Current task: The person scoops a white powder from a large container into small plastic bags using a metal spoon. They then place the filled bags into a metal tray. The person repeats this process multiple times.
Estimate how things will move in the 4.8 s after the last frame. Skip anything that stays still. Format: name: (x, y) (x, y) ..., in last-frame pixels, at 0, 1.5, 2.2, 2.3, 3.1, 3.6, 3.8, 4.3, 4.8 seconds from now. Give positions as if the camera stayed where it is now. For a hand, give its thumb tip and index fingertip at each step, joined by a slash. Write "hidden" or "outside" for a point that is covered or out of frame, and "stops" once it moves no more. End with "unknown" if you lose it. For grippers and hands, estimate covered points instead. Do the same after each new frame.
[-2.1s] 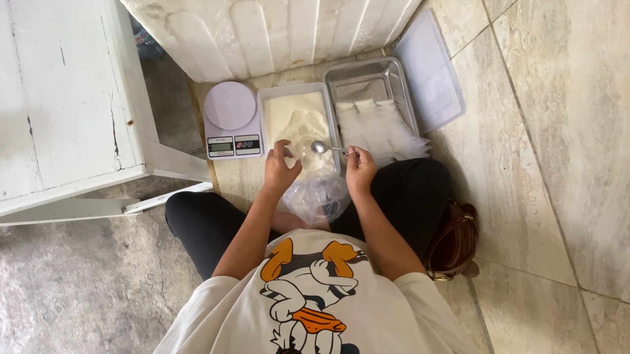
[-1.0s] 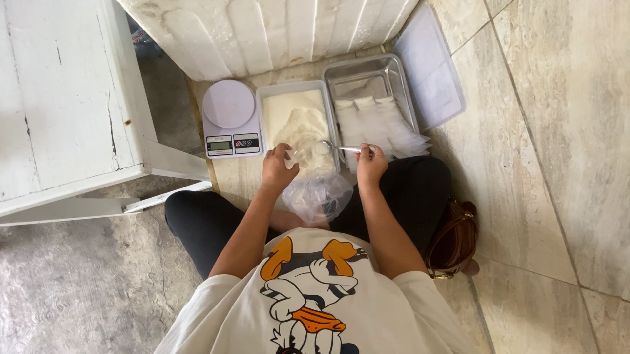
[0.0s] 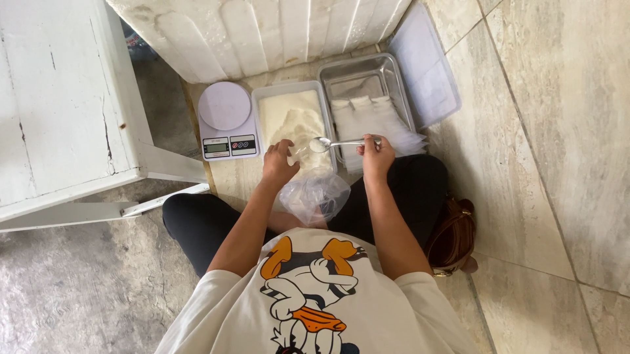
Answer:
metal spoon: (341, 144) (346, 131) hidden hidden (321, 161) stops
small clear plastic bag: (296, 155) (290, 148) (303, 159) (308, 160) (307, 147) (309, 146) (308, 149) (314, 128) (311, 134)
left hand: (297, 166)/(292, 148) (288, 144)/(292, 123) (291, 151)/(325, 130) (298, 153)/(325, 132) (301, 149)/(313, 134) (301, 145)/(309, 134) (301, 143)/(310, 135) (302, 138)/(307, 137) (305, 148)/(303, 144)
right hand: (367, 137)/(366, 137) (369, 132)/(367, 129) (336, 140)/(341, 129) (309, 151)/(317, 138) (315, 145)/(320, 145) (316, 141)/(323, 141) (314, 142)/(318, 141) (313, 143)/(318, 135) (315, 144)/(320, 134)

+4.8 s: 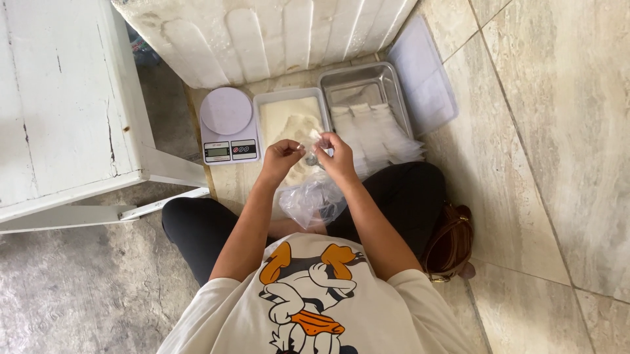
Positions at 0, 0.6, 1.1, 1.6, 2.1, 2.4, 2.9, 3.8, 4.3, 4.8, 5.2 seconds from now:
small clear plastic bag: (311, 139) (311, 159) (307, 163) (354, 122) (380, 111) (382, 115) stops
left hand: (305, 153)/(302, 148) (306, 164)/(305, 160) (304, 164)/(300, 157) (293, 168)/(272, 146) (292, 170)/(276, 147) (288, 169)/(272, 147) (287, 170)/(271, 147) (291, 172)/(274, 151) (288, 171)/(275, 148) (296, 162)/(291, 164) (296, 153)/(292, 154)
right hand: (314, 149)/(319, 139) (316, 158)/(316, 155) (315, 165)/(315, 161) (357, 127)/(354, 124) (378, 117)/(371, 110) (385, 130)/(381, 122) (390, 130)/(393, 119) (312, 207)/(313, 207) (308, 211)/(312, 208) (310, 212)/(311, 205) (308, 211)/(310, 203)

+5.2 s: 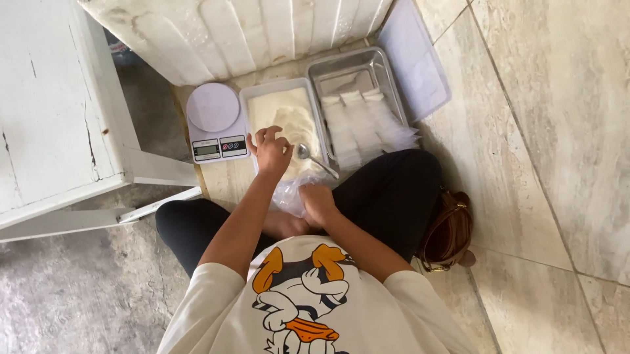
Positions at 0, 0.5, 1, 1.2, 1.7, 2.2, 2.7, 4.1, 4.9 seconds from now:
small clear plastic bag: hidden hidden hidden (308, 188) (317, 181) (321, 169) (317, 164) (310, 165) (308, 161)
left hand: (290, 148)/(285, 149) (290, 152)/(285, 157) (290, 153)/(287, 155) (291, 153)/(287, 158) (289, 144)/(288, 138) (315, 163)/(315, 160) (305, 156)/(303, 161) (315, 177)/(311, 144) (305, 166)/(299, 156)
right hand: (304, 207)/(306, 198) (304, 203)/(306, 199) (302, 201)/(302, 196) (306, 194)/(309, 192) (321, 180)/(321, 174) (326, 164)/(332, 152) (332, 153)/(334, 153) (318, 165)/(311, 154) (322, 162)/(317, 153)

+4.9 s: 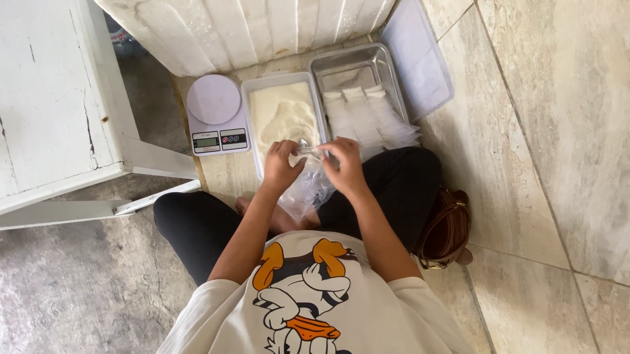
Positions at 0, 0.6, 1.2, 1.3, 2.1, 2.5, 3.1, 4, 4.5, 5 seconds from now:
metal spoon: (316, 156) (315, 157) (306, 144) (299, 153) (321, 143) (321, 142) (324, 152) (330, 149) stops
small clear plastic bag: (307, 157) (277, 157) (281, 152) stops
left hand: (303, 162)/(297, 152) (279, 158)/(272, 151) (281, 153)/(274, 146) stops
right hand: (321, 158)/(317, 149) (322, 165)/(329, 161) (314, 143)/(312, 139) (309, 148)/(310, 146) (336, 141)/(334, 139) (332, 139)/(331, 137) (336, 143)/(335, 147) (349, 144)/(348, 144) (350, 143)/(350, 143) (354, 142)/(352, 141)

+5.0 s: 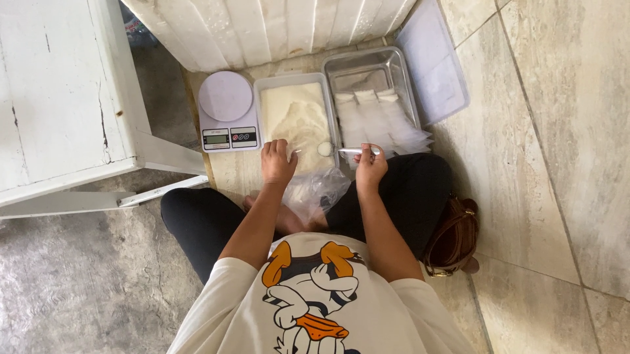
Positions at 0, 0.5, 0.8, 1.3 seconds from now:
metal spoon: (344, 149) (345, 147) (342, 143) (327, 143)
right hand: (366, 146)/(365, 145) (371, 146)/(368, 146) (371, 140)/(368, 139) (346, 133)/(344, 136)

